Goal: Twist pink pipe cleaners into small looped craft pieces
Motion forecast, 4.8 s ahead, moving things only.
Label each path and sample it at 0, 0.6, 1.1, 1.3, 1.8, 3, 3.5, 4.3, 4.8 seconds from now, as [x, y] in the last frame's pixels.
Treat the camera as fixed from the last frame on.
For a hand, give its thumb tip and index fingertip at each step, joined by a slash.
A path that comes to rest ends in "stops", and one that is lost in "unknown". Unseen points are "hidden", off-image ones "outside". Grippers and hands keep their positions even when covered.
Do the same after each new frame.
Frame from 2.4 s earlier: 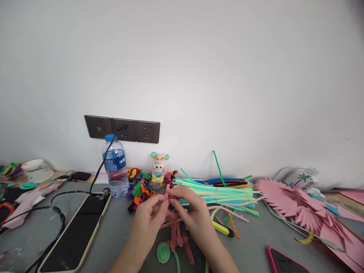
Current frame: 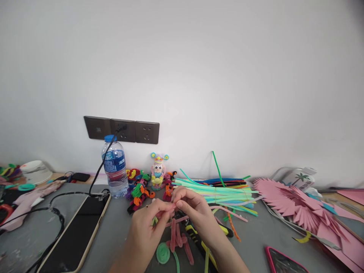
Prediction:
folded pink pipe cleaner piece: [173, 206] [170, 206] [168, 208] [167, 207] [165, 197] [159, 195] [160, 195] [155, 191] [169, 204]
folded pink pipe cleaner piece: [173, 235] [173, 235] [173, 235] [173, 235] [173, 235] [173, 235] [173, 235] [176, 195] [172, 203]
long pink pipe cleaner: [216, 207] [216, 207] [216, 207] [216, 207] [216, 207] [214, 208] [216, 215] [221, 214] [215, 212]
left hand: [168, 209]/[172, 214] [168, 207]/[168, 202] [169, 207]/[174, 211] [168, 206]/[173, 208] [166, 197]/[166, 198] [165, 192]/[160, 193] [164, 194]/[158, 194] [159, 190]/[158, 192] [172, 200]/[172, 204]
right hand: [176, 200]/[176, 206] [180, 199]/[180, 203] [178, 204]/[178, 209] [177, 205]/[179, 207] [172, 205]/[172, 204] [181, 216]/[176, 220] [181, 212]/[177, 215] [175, 198]/[180, 207] [172, 204]/[172, 209]

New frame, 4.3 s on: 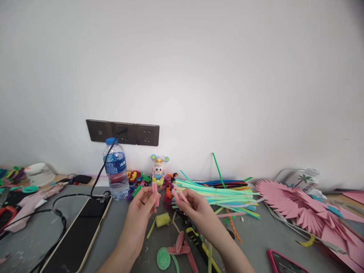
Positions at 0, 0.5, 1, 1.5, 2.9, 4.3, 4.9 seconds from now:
folded pink pipe cleaner piece: [155, 193] [169, 206] [170, 207] [172, 207] [156, 197] [168, 204] [169, 204]
folded pink pipe cleaner piece: [176, 196] [172, 205] [173, 203] [174, 202] [169, 228] stops
long pink pipe cleaner: [221, 215] [215, 214] [216, 213] [216, 212] [248, 207] [207, 199] [207, 201]
left hand: [159, 192]/[158, 194] [172, 202]/[172, 206] [172, 203]/[173, 203] [173, 204]/[172, 206] [162, 195]/[168, 205] [168, 201]/[169, 199] [167, 203]/[170, 200]
right hand: [176, 200]/[180, 209] [172, 205]/[173, 211] [172, 204]/[175, 209] [172, 208]/[175, 210] [231, 178]/[227, 177] [176, 199]/[180, 206] [178, 200]/[182, 205]

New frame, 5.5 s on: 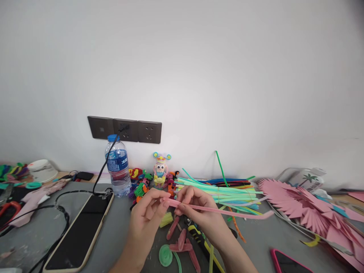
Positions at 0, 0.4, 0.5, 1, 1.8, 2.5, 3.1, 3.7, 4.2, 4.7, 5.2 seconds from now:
folded pink pipe cleaner piece: [172, 202] [172, 203] [172, 203] [173, 204] [173, 213] [179, 214] [181, 230] stops
long pink pipe cleaner: [219, 212] [216, 206] [212, 205] [204, 196] [199, 200] [205, 193] [211, 205] [196, 183] [181, 191] [192, 190] [196, 194]
left hand: [168, 200]/[169, 199] [162, 194]/[164, 199] [162, 194]/[163, 198] [164, 194]/[164, 200] [169, 198]/[166, 205] [174, 201]/[173, 208] [175, 200]/[174, 210] [178, 202]/[176, 217] [187, 218]/[182, 229] [176, 207]/[173, 212] [171, 206]/[172, 212]
right hand: [180, 203]/[186, 208] [181, 201]/[182, 201] [181, 202]/[182, 203] [183, 201]/[183, 207] [181, 217]/[181, 221] [193, 200]/[192, 204] [177, 209]/[179, 210] [184, 197]/[184, 200] [181, 206]/[181, 205] [184, 196]/[186, 199] [184, 195]/[185, 201]

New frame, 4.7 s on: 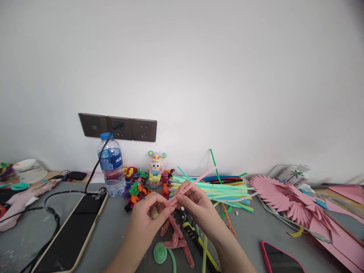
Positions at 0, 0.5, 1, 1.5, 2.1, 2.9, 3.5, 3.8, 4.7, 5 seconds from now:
long pink pipe cleaner: [187, 188] [190, 191] [187, 190] [185, 199] [181, 194] [186, 202] [187, 203] [182, 191] [180, 183] [179, 184]
left hand: [170, 205]/[168, 210] [166, 204]/[166, 210] [165, 201]/[165, 211] [169, 202]/[169, 203] [162, 193]/[160, 197] [161, 191]/[153, 194] [164, 196]/[143, 208] [168, 200]/[146, 209] [176, 213]/[174, 219] [171, 211]/[172, 224]
right hand: [179, 193]/[180, 197] [178, 193]/[180, 199] [179, 191]/[180, 197] [171, 199]/[175, 209] [172, 195]/[171, 200] [166, 200]/[168, 204] [174, 198]/[173, 197] [176, 196]/[174, 200] [172, 196]/[172, 197] [171, 195]/[173, 197]

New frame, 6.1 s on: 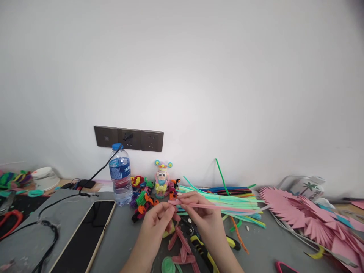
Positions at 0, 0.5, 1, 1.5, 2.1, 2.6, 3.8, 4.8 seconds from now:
long pink pipe cleaner: [196, 206] [192, 228] [186, 212] [186, 208] [185, 203] [184, 204] [187, 202] [177, 216]
left hand: [175, 205]/[177, 212] [172, 205]/[173, 209] [170, 204]/[172, 205] [173, 207]/[174, 207] [188, 227]/[185, 233] [186, 225]/[185, 235] [172, 204]/[173, 207] [179, 216]/[178, 219]
right hand: [181, 203]/[181, 206] [175, 214]/[174, 220] [175, 212]/[170, 214] [177, 212]/[177, 216] [182, 212]/[182, 212] [181, 210]/[182, 209] [182, 204]/[182, 206] [180, 208]/[178, 213]

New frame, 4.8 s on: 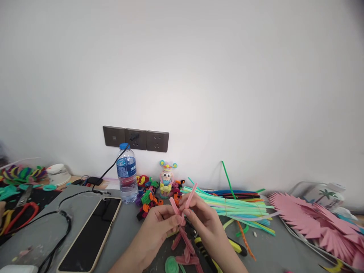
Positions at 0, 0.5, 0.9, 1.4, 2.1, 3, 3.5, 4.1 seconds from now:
long pink pipe cleaner: [182, 216] [185, 218] [186, 208] [180, 211] [184, 216] [186, 215] [185, 211] [184, 210]
left hand: [183, 216]/[182, 219] [193, 237]/[192, 241] [185, 213]/[184, 216] [177, 207]/[176, 209] [186, 218]/[177, 214] [191, 224]/[183, 228] [185, 221]/[185, 223] [181, 218]/[181, 224]
right hand: [185, 208]/[182, 213] [186, 214]/[186, 215] [190, 203]/[194, 205] [183, 210]/[184, 213] [188, 208]/[190, 213] [188, 202]/[191, 206] stops

